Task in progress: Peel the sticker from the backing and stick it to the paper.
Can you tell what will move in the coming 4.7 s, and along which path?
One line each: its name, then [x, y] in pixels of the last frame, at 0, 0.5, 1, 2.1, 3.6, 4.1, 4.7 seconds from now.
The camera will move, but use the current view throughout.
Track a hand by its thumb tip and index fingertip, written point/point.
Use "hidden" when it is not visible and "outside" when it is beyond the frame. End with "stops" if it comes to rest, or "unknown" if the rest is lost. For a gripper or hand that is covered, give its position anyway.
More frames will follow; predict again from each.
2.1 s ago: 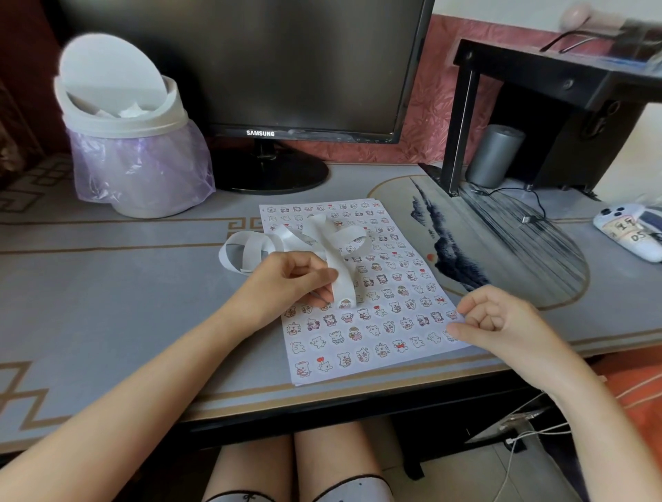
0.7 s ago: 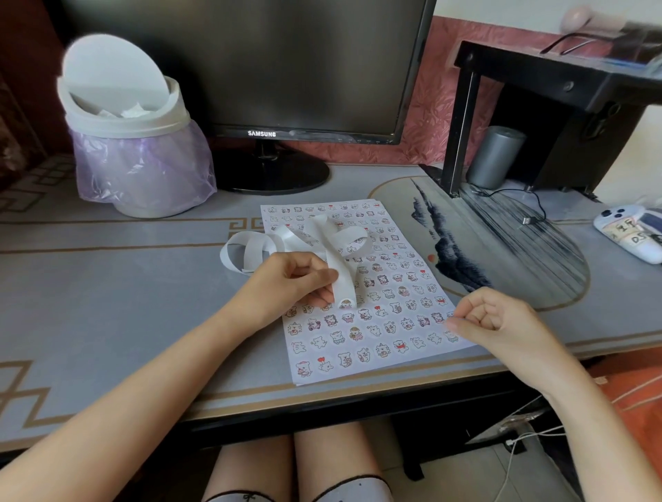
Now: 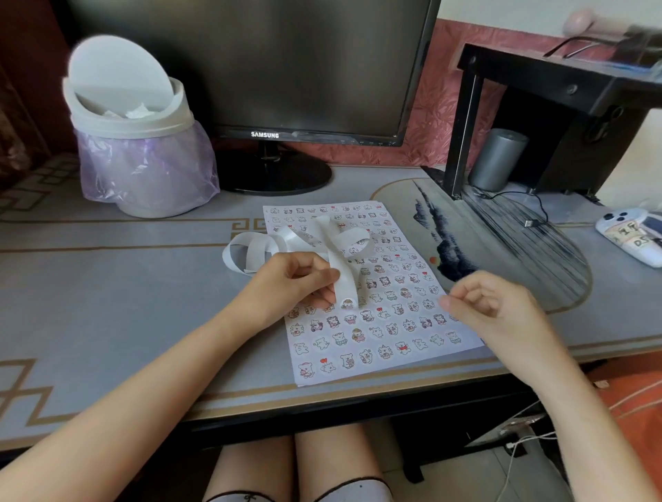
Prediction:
small cartoon sticker: [349, 303] [344, 280] [346, 278] [352, 288] [470, 334] stops
left hand: [336, 273]/[336, 284] [327, 250]/[333, 269] [339, 268]/[338, 281] [338, 271]/[336, 287] [341, 278]/[335, 292] stops
right hand: [435, 300]/[447, 304] [346, 283]/[351, 274] [349, 280]/[351, 271] [355, 286]/[358, 286] [464, 328]/[470, 331] [462, 330]/[468, 330] [462, 335]/[475, 315]

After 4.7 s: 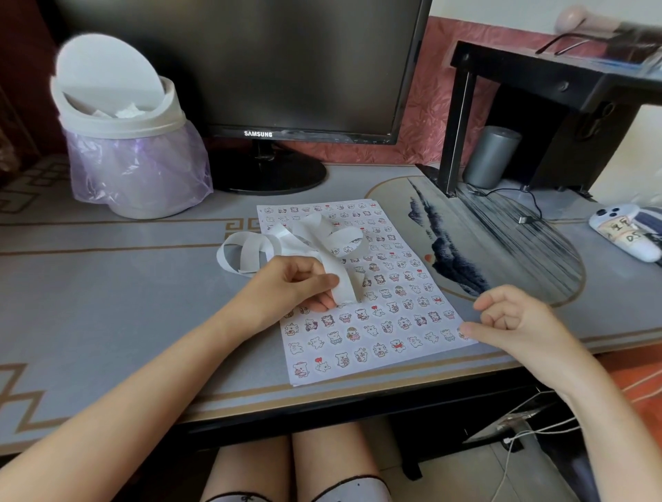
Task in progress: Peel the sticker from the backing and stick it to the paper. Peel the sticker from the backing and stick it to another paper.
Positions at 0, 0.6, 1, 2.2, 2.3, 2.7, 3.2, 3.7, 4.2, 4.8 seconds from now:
long white sticker backing strip: [305, 248] [304, 248] [304, 248] [301, 240] [299, 236] [299, 232] [300, 233] [304, 237] stops
paper sheet fully covered in stickers: [355, 290] [355, 290] [355, 290] [352, 289] [353, 287] [359, 284] [394, 276] [410, 286] [463, 274] [468, 272]
small cartoon sticker: [464, 332] [464, 332] [465, 332] [460, 334] [460, 335] [473, 317] [504, 291] [513, 306] [571, 315] [578, 309]
left hand: [336, 278]/[331, 294] [335, 279]/[331, 294] [336, 278]/[332, 293] [317, 244]/[315, 264] [314, 242]/[312, 263] [305, 231]/[303, 255] [301, 240]/[300, 262] [309, 245]/[303, 267] [310, 253]/[309, 272] [322, 261]/[310, 280]
right hand: [458, 331]/[470, 312] [456, 326]/[466, 319] [455, 319]/[465, 314] [382, 263]/[412, 272] [385, 265]/[405, 265] [400, 247]/[405, 242] [421, 235]/[422, 236] [434, 247]/[425, 242] [493, 246]/[488, 243] [401, 253]/[398, 230]

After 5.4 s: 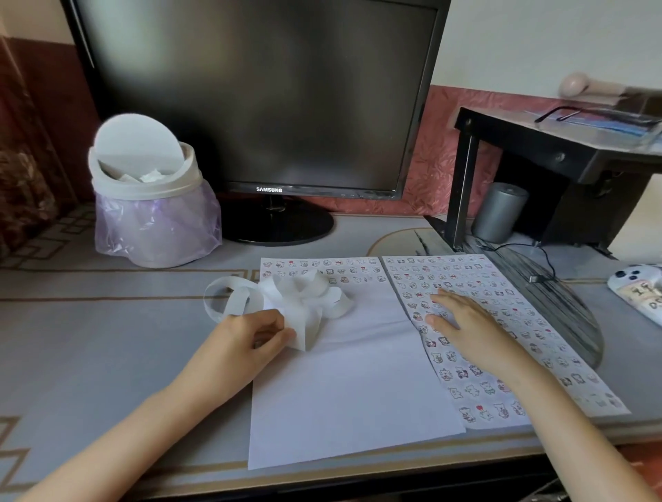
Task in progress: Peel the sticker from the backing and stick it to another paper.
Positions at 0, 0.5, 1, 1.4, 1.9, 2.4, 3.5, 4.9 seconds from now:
long white sticker backing strip: [291, 301] [297, 288] [250, 259] [236, 257] [237, 256] [239, 259] stops
small cartoon sticker: hidden hidden hidden [272, 248] [288, 253] [289, 259] [296, 251] [348, 290]
small cartoon sticker: hidden hidden hidden [278, 258] [294, 267] [293, 272] hidden hidden
small cartoon sticker: hidden hidden hidden [283, 265] [297, 278] [294, 281] [285, 282] [288, 292]
left hand: [291, 330]/[280, 347] [280, 278]/[277, 296] [248, 231]/[247, 248] [255, 227]/[257, 241] [274, 238]/[283, 247] [281, 250]/[286, 259] [274, 255]/[279, 267] [276, 267]/[278, 279]
right hand: [426, 315]/[427, 289] [365, 298]/[357, 280] [283, 255]/[280, 249] [294, 242]/[274, 226] [289, 254]/[291, 245] [289, 257]/[289, 252] [295, 249]/[299, 248] [347, 285]/[349, 284]

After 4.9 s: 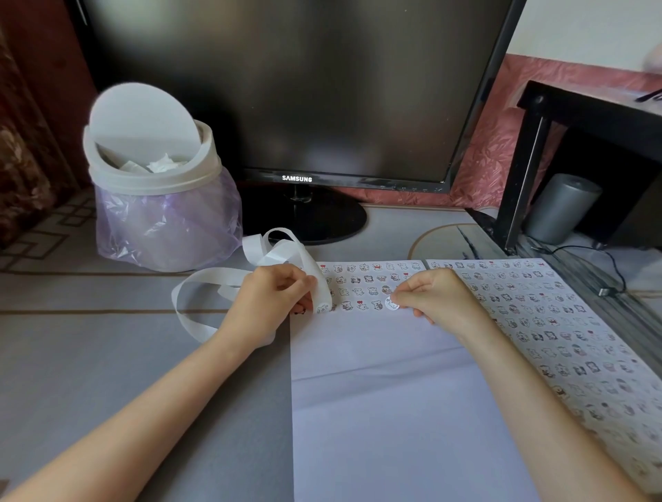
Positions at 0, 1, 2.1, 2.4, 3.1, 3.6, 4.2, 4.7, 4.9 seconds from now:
small cartoon sticker: hidden hidden [328, 294] [337, 296] [342, 292] [344, 293] [413, 289] [408, 299] [405, 303]
small cartoon sticker: [324, 306] [324, 307] [332, 308] [338, 310] [345, 306] [347, 308] [336, 313] stops
left hand: [310, 277]/[313, 291] [311, 277]/[315, 291] [316, 260]/[320, 274] [323, 262]/[329, 277] [338, 279]/[343, 287] [337, 280]/[340, 291] [320, 282]/[323, 299] stops
right hand: [390, 298]/[393, 297] [382, 294]/[397, 291] [334, 294]/[341, 283] [338, 291]/[344, 284] [344, 285]/[346, 283] [347, 287]/[348, 289] [412, 285]/[412, 285] [406, 292]/[407, 293] [404, 296]/[406, 296]

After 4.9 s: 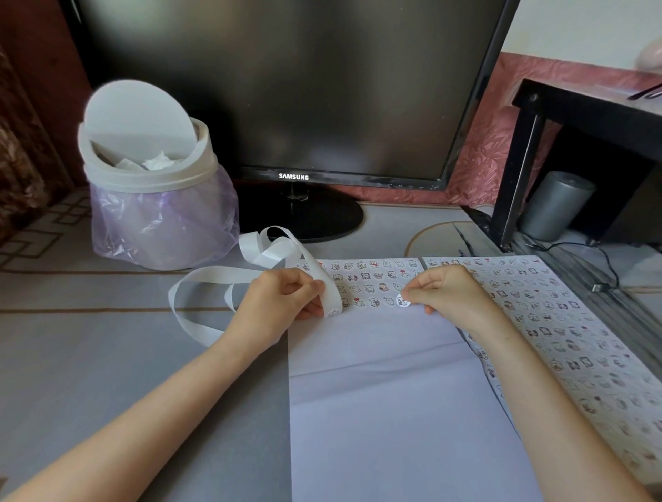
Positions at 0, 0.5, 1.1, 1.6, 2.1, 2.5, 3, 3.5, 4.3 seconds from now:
small cartoon sticker: [333, 313] [333, 312] [333, 312] [334, 312] [334, 312] [333, 312] [333, 308] [342, 298] [345, 297]
left hand: [317, 284]/[319, 299] [316, 284]/[320, 299] [317, 284]/[320, 299] [318, 284]/[319, 301] [318, 285]/[319, 302] [319, 285]/[320, 302] [317, 279]/[320, 296] [321, 263]/[326, 282] [337, 284]/[339, 298]
right hand: [401, 292]/[403, 292] [401, 292]/[404, 292] [400, 292]/[402, 290] [399, 292]/[401, 291] [399, 294]/[408, 287] [397, 289]/[408, 287] [404, 280]/[406, 279] [344, 296]/[346, 289] [347, 293]/[347, 290]

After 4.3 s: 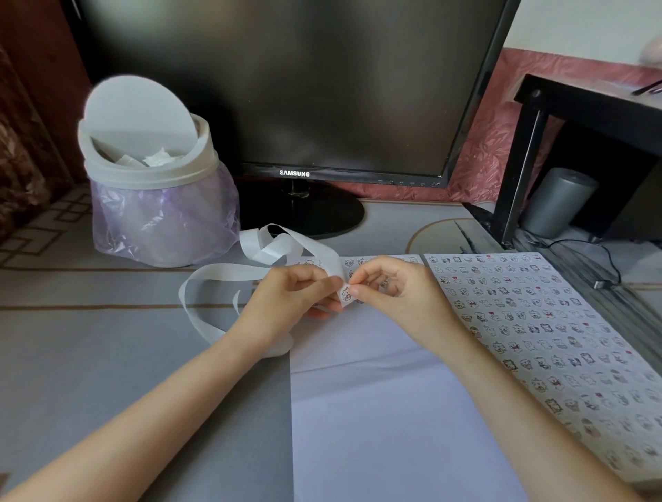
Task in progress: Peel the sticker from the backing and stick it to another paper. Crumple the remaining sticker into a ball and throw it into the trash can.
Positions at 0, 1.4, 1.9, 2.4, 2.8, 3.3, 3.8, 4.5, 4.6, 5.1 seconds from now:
long white sticker backing strip: [271, 266] [269, 267] [269, 269] [268, 268] [268, 269] [268, 269] [269, 268] [268, 268] [269, 268] [264, 285]
small cartoon sticker: [346, 294] [421, 291] stops
left hand: [338, 281]/[341, 295] [329, 284]/[327, 302] [330, 285]/[327, 303] [329, 285]/[327, 304] [328, 287]/[327, 306] [329, 287]/[328, 308] [329, 288]/[327, 307] [327, 288]/[327, 297] [326, 286]/[327, 285] [269, 262]/[271, 277]
right hand: [348, 290]/[348, 287] [421, 288]/[421, 288] [419, 291]/[419, 291] [420, 291]/[419, 290] [417, 292]/[418, 290] [412, 285]/[424, 284] [416, 295]/[422, 284] [422, 281]/[422, 282] [422, 267]/[421, 270] [285, 262]/[287, 213]

